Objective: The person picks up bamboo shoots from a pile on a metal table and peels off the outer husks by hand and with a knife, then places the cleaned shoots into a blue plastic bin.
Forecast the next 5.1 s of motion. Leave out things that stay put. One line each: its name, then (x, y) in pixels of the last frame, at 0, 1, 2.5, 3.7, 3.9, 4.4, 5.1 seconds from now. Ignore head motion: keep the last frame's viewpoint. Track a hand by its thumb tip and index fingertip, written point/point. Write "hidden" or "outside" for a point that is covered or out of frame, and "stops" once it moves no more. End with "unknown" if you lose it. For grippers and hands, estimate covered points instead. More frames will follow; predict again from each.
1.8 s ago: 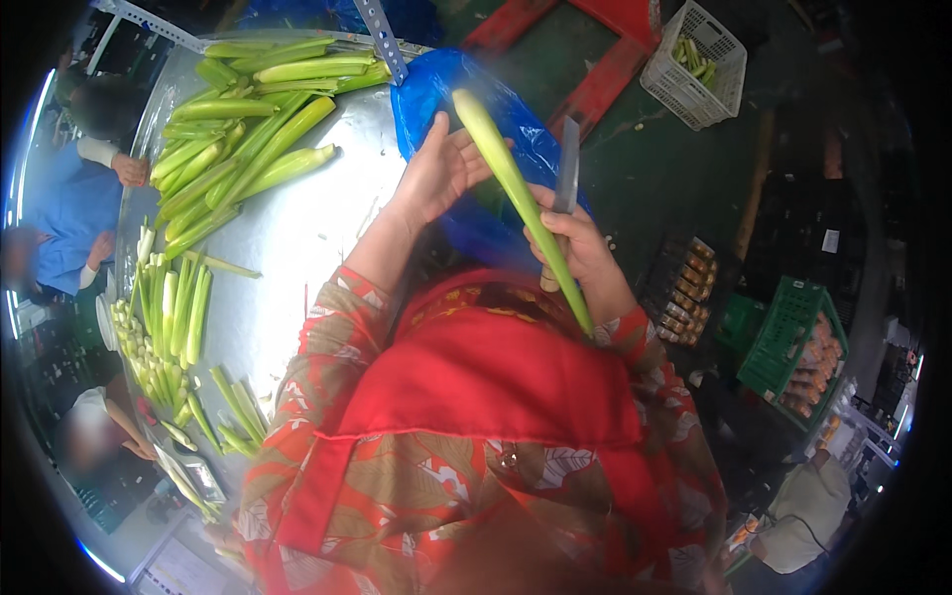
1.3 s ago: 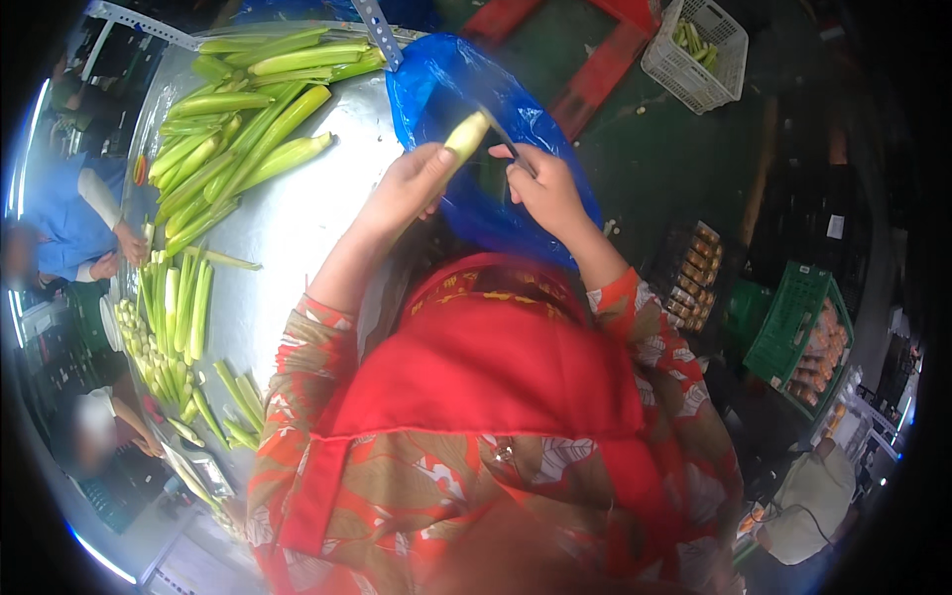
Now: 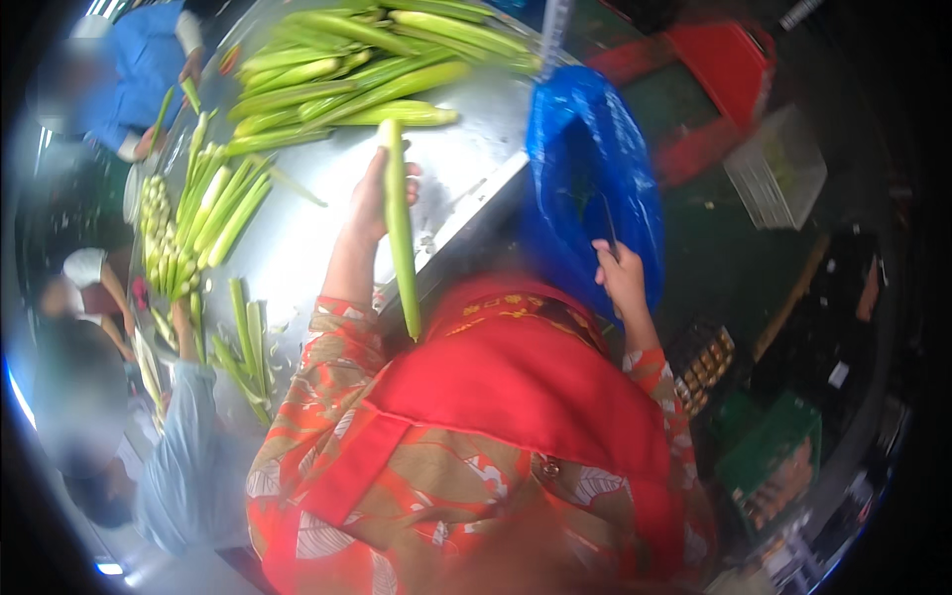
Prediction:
knife with wooden handle: (611, 238) (598, 240) hidden (634, 192) (597, 187) (592, 214) (606, 246)
long green bamboo shoot: (394, 89) (402, 89) (580, 197) (531, 178) (531, 223) (552, 231) (351, 231)
left hand: (378, 151)/(407, 149) (424, 97)/(421, 74) (560, 114)/(574, 140) (570, 117)/(579, 138) (582, 191)/(580, 200) (588, 223)/(580, 232) (312, 173)/(333, 178)
right hand: (601, 250)/(595, 243) (589, 254)/(586, 247) (590, 224)/(609, 177) (622, 215)/(620, 185) (608, 215)/(603, 199) (602, 237)/(598, 228) (597, 262)/(600, 251)

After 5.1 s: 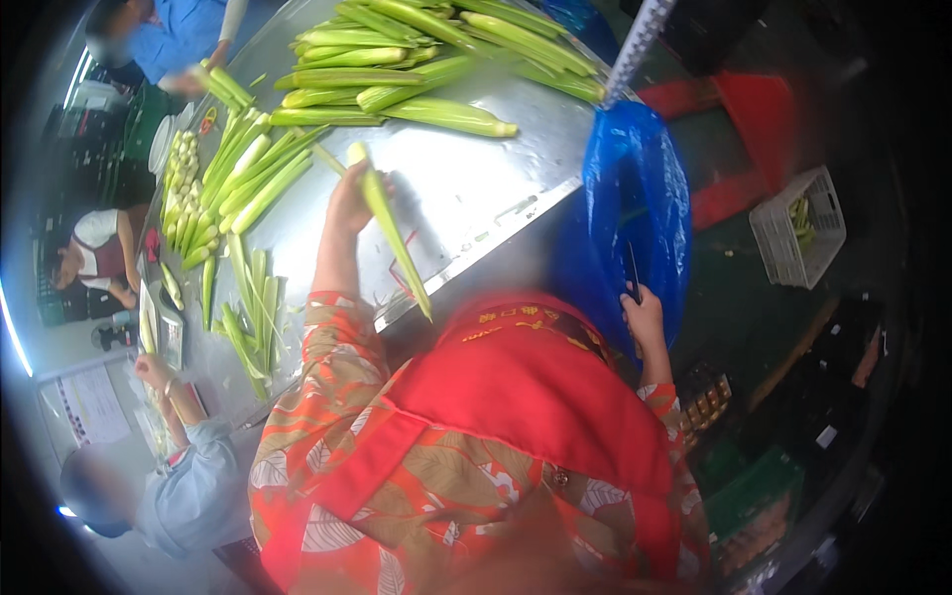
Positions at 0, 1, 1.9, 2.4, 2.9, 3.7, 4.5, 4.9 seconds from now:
knife with wooden handle: (634, 280) (627, 263) (627, 244) (659, 214) (637, 217) (613, 289) (570, 227) (625, 237)
long green bamboo shoot: (387, 223) (274, 158) stops
tapered green bamboo shoot: (323, 116) (337, 125) (323, 154) (585, 252) (621, 249) (604, 251) (486, 173) (532, 167)
left hand: (358, 159)/(378, 167) (318, 118)/(304, 138) (314, 148)/(328, 151) (569, 277)/(581, 248) (618, 274)/(612, 252) (595, 272)/(603, 253) (459, 113)/(511, 125) (517, 111)/(534, 119)
right hand: (623, 294)/(626, 284) (616, 283)/(618, 272) (612, 256)/(613, 249) (633, 220)/(620, 211) (648, 264)/(642, 256) (615, 298)/(614, 300) (541, 222)/(548, 198) (551, 208)/(547, 184)

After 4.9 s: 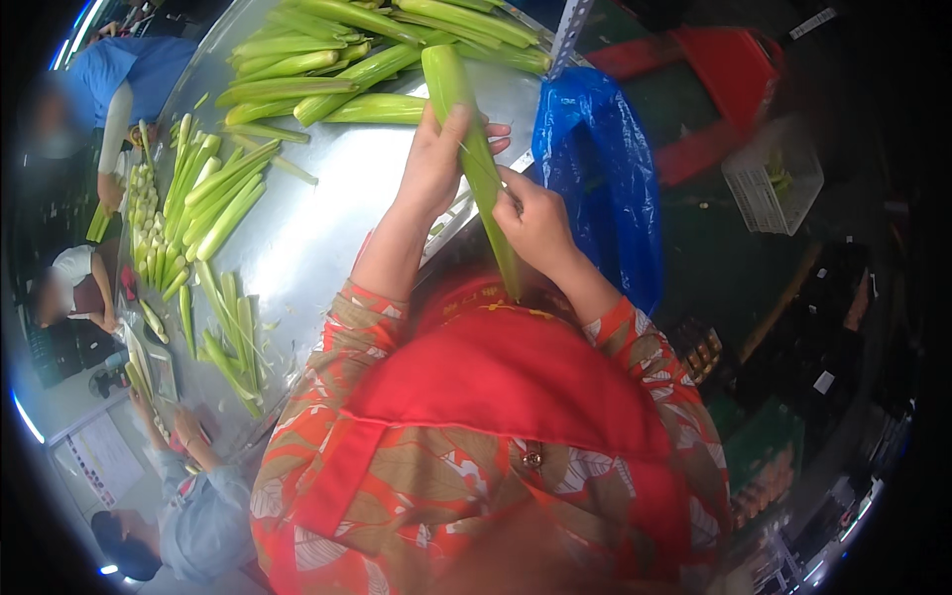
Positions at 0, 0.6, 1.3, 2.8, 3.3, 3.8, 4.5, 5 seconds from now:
knife with wooden handle: (585, 214) (661, 222) (611, 219) (605, 236) (649, 227) (651, 218) (649, 235) (650, 211)
tapered green bamboo shoot: (473, 156) (439, 176) (193, 173) (231, 194) stops
narrow green husk strips: (290, 168) (290, 168) (290, 168) (254, 129) (280, 150) (377, 106) hidden hidden
left hand: (451, 99)/(473, 102) (403, 113)/(428, 101) (224, 153)/(215, 147) (273, 139)/(273, 127) (288, 142)/(290, 134) (417, 124)/(420, 92) (548, 190)/(545, 184) (436, 113)/(438, 99)
right hand: (502, 194)/(494, 169) (640, 232)/(631, 232) (599, 231)/(605, 226) (597, 246)/(595, 243) (642, 230)/(661, 218) (643, 229)/(655, 205) (644, 248)/(652, 222) (638, 219)/(633, 203)

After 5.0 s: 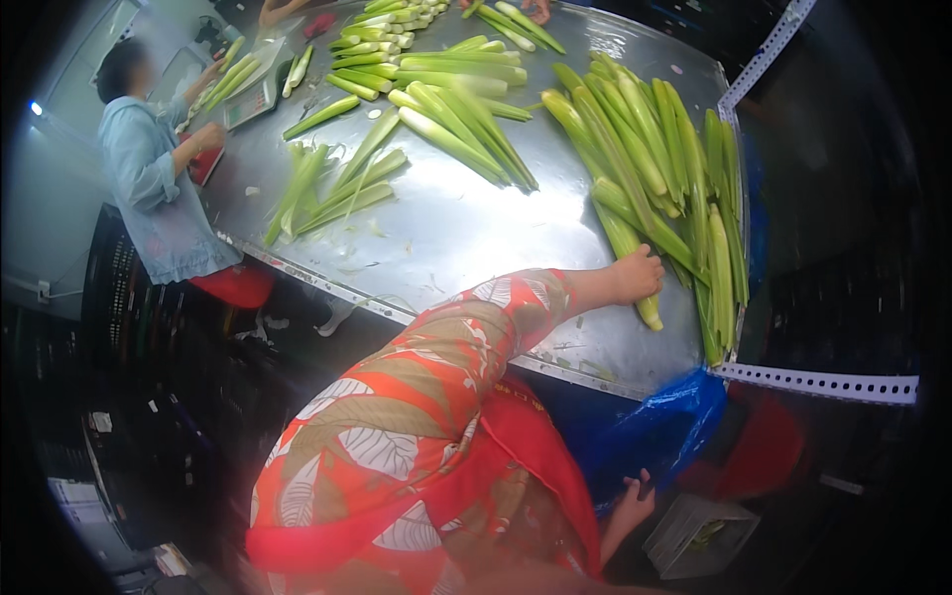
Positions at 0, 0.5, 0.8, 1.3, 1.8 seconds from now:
knife with wooden handle: (644, 485) (650, 473) (649, 475) (643, 468) (658, 439)
thick green bamboo shoot: (626, 253) (703, 249) (660, 291) (619, 346) (571, 312)
left hand: (641, 293)/(652, 289) (719, 266)/(726, 215) (694, 248)/(701, 241) (671, 312)/(666, 328) (622, 276)/(622, 295)
right hand: (635, 482)/(643, 470) (644, 466)/(644, 458) (640, 467)/(639, 461) (632, 461)/(631, 457) (645, 430)/(643, 427)

